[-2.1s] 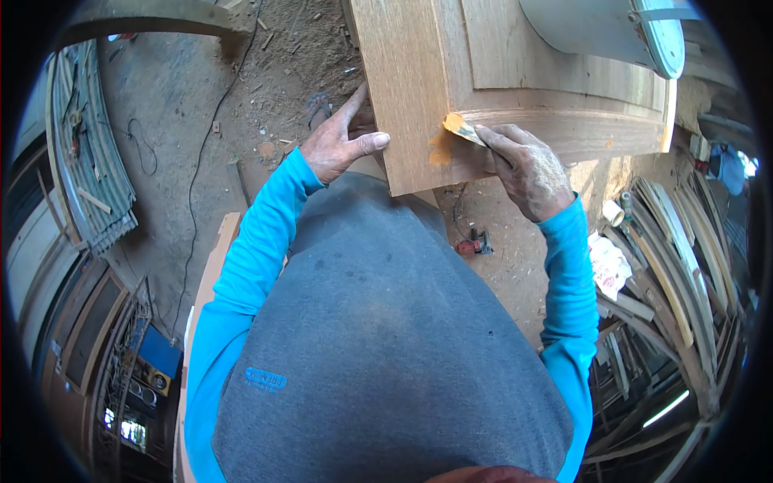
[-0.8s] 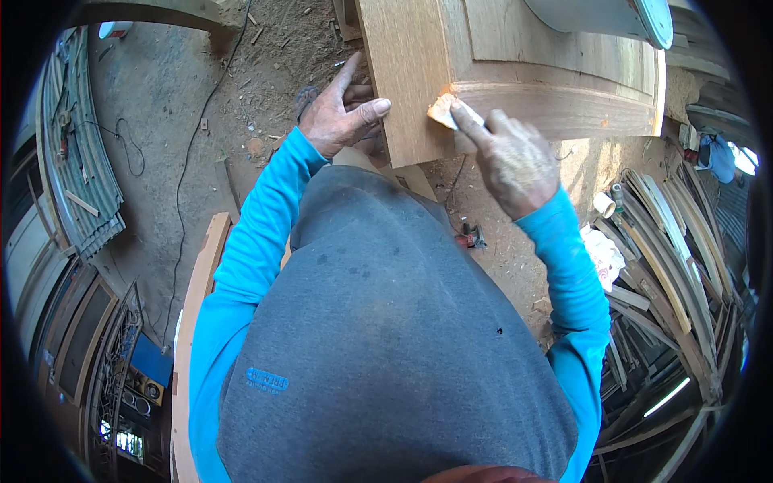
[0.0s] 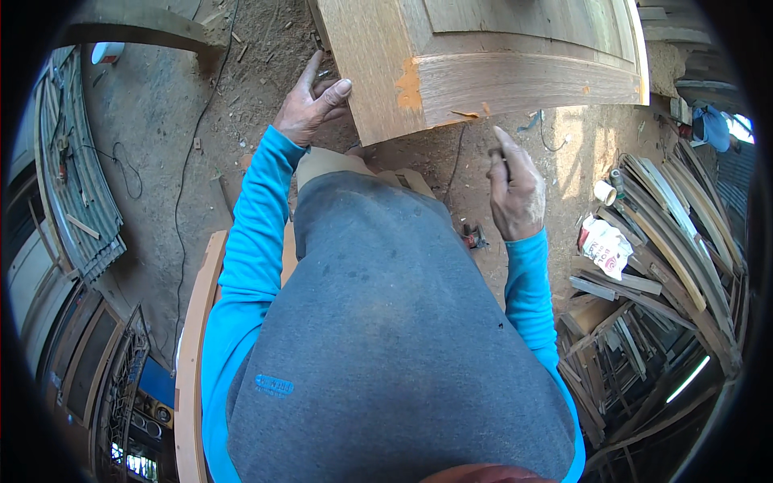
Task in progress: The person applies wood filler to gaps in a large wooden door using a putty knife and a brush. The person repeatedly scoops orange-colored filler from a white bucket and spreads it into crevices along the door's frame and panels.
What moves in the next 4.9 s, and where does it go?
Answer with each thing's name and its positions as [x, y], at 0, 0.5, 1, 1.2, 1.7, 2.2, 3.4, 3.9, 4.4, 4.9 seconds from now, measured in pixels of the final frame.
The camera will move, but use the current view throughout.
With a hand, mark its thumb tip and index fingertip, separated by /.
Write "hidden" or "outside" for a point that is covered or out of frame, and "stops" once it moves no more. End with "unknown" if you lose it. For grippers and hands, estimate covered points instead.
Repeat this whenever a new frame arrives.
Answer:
putty knife: [500, 152] [447, 127] [426, 144] [415, 89] [435, 151] [421, 140] [470, 109] [476, 159] [449, 175] [538, 112]
left hand: [348, 82]/[317, 59] [343, 81]/[314, 58] [356, 87]/[331, 54] [355, 86]/[333, 49] [354, 86]/[340, 45] [351, 83]/[330, 49] [352, 89]/[336, 45] [330, 84]/[312, 55] [326, 79]/[301, 51] [328, 79]/[302, 51]
right hand: [499, 153]/[498, 131] [452, 146]/[445, 130] [441, 172]/[438, 136] [433, 118]/[429, 84] [443, 186]/[445, 148] [437, 178]/[439, 142] [464, 134]/[482, 102] [468, 180]/[468, 167] [453, 174]/[447, 182] [530, 127]/[533, 124]

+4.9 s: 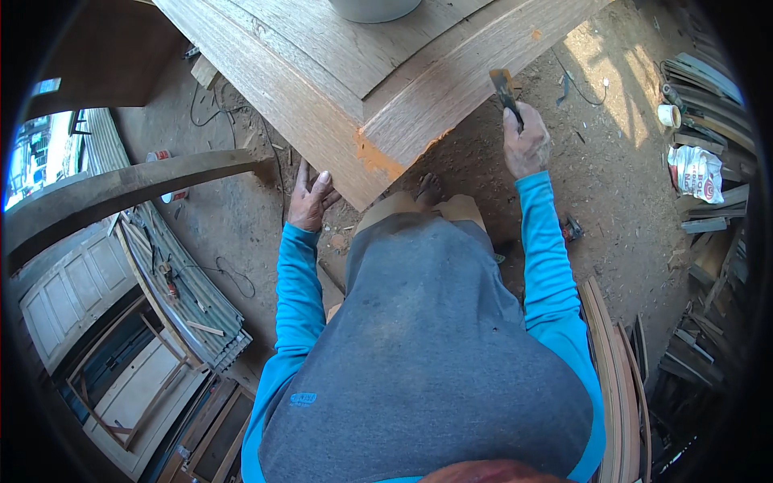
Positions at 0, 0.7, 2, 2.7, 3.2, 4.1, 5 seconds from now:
putty knife: [506, 93] [500, 86] [501, 73] [495, 77] [489, 126] [482, 91] [474, 17]
left hand: [325, 173]/[306, 156] [332, 174]/[317, 151] [327, 181]/[312, 166] [326, 177]/[309, 167] [323, 178]/[311, 166] [322, 210]/[314, 203] [366, 222]/[339, 233]
right hand: [507, 112]/[511, 107] [509, 103]/[512, 101] [515, 90]/[514, 76] [516, 88]/[503, 71] [502, 138]/[497, 138] [493, 105]/[485, 103] [500, 17]/[474, 5]

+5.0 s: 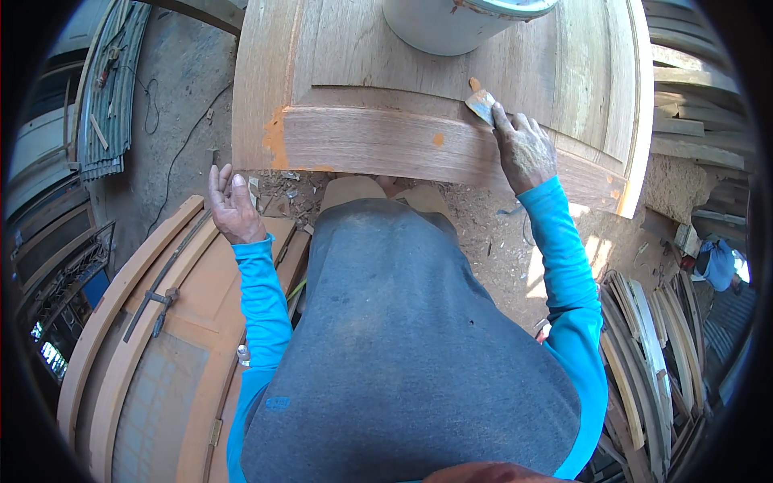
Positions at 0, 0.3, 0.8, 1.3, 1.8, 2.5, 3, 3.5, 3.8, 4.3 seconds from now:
putty knife: [484, 109] [479, 110] [479, 106] [480, 102] [474, 180] [484, 201] [491, 198] [484, 192] [463, 185] [487, 121]
left hand: [237, 177]/[214, 166] [244, 181]/[220, 170] [247, 176]/[222, 166] [243, 168]/[221, 157] [263, 138]/[245, 116] [246, 138]/[236, 113] [223, 156]/[218, 136] [222, 162]/[218, 145] [224, 161]/[222, 146] [224, 169]/[221, 154]
right hand: [504, 130]/[497, 102] [502, 128]/[488, 103] [493, 126]/[489, 101] [494, 121]/[493, 101] [462, 200]/[491, 178] [480, 215]/[469, 210] [483, 210]/[478, 211] [477, 206]/[482, 210] [458, 203]/[462, 205] [486, 141]/[491, 137]

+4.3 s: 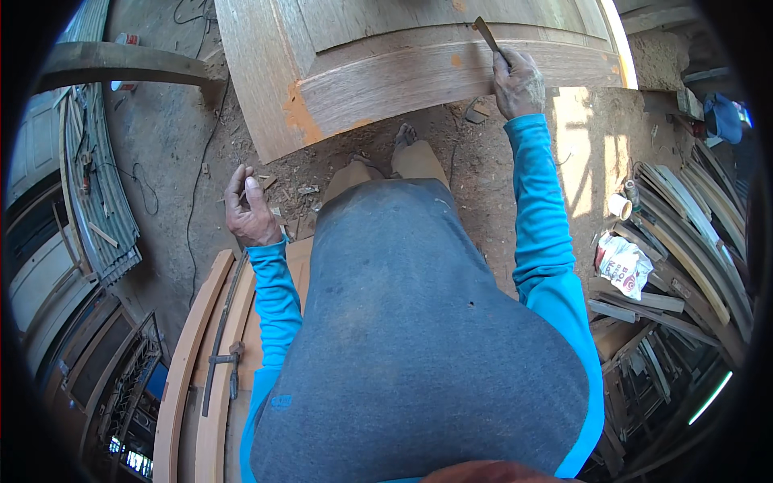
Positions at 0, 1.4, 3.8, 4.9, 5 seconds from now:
putty knife: [488, 37] [470, 49] [484, 17] [491, 35] [493, 36]
left hand: [250, 180]/[240, 167] [253, 184]/[245, 172] [285, 216]/[273, 209] [340, 190]/[328, 184] [333, 195]/[322, 190]
right hand: [497, 54]/[497, 51] [481, 66]/[479, 51] [497, 13]/[497, 12] [518, 32]/[493, 27] [520, 42]/[500, 31]

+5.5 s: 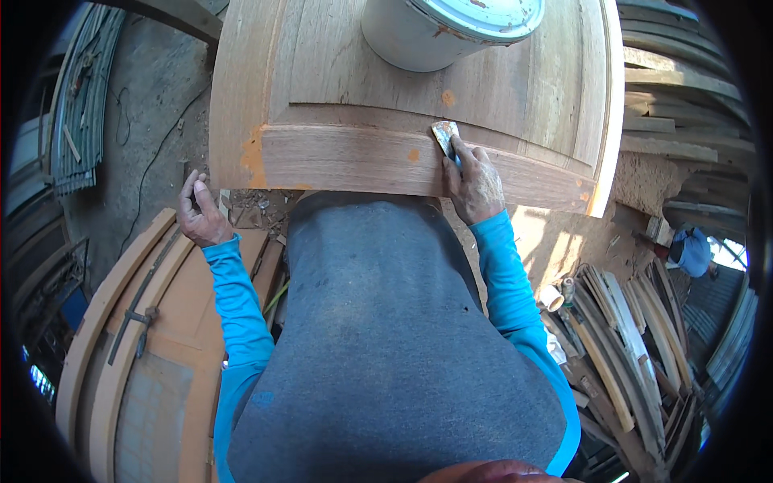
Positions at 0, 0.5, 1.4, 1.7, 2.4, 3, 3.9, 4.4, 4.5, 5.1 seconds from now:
putty knife: [447, 139] [445, 139] [446, 140] [442, 137] [450, 138] [435, 138] [503, 179] [486, 175] stops
left hand: [195, 184]/[194, 173] [203, 136]/[200, 123] [224, 127]/[218, 112] [225, 128]/[221, 114] [216, 125]/[202, 110] stops
right hand: [449, 163]/[456, 139] [439, 159]/[452, 141] [443, 162]/[455, 142] [436, 160]/[450, 140] [448, 161]/[456, 146] [431, 163]/[442, 140] [500, 192]/[494, 188] [479, 195]/[493, 174] [481, 198]/[494, 178] [485, 197]/[495, 181]

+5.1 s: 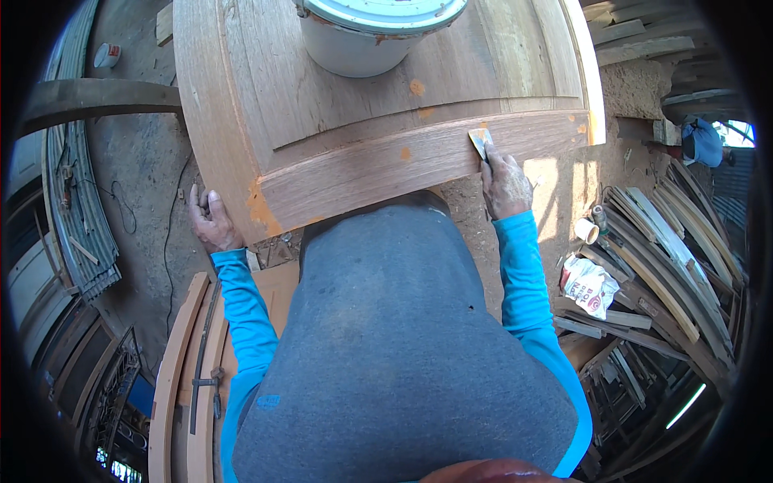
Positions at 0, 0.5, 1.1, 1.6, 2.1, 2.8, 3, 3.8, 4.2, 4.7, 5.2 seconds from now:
putty knife: [481, 144] [495, 128] [485, 135] [498, 150] [526, 105] [510, 96] [518, 108] [523, 168] [529, 162] [537, 133] [515, 126]
white lidded bucket: [372, 29] [372, 29] [372, 29] [372, 29] [372, 29] [372, 29] [372, 29] [372, 29] [372, 29] [379, 42] [306, 144]
left hand: [211, 193]/[195, 185] [210, 191]/[196, 187] [208, 191]/[201, 186] [200, 195]/[207, 184] [187, 204]/[199, 195] [181, 207]/[194, 207] [184, 206]/[195, 204] outside outside unknown
right hand: [485, 163]/[489, 145] [500, 147]/[501, 128] [488, 153]/[489, 136] [503, 169]/[505, 150] [528, 121]/[531, 105] [513, 114]/[513, 99] [524, 128]/[524, 110] [512, 176]/[507, 178] [516, 170]/[510, 171] [533, 147]/[529, 148] [525, 141]/[521, 135]

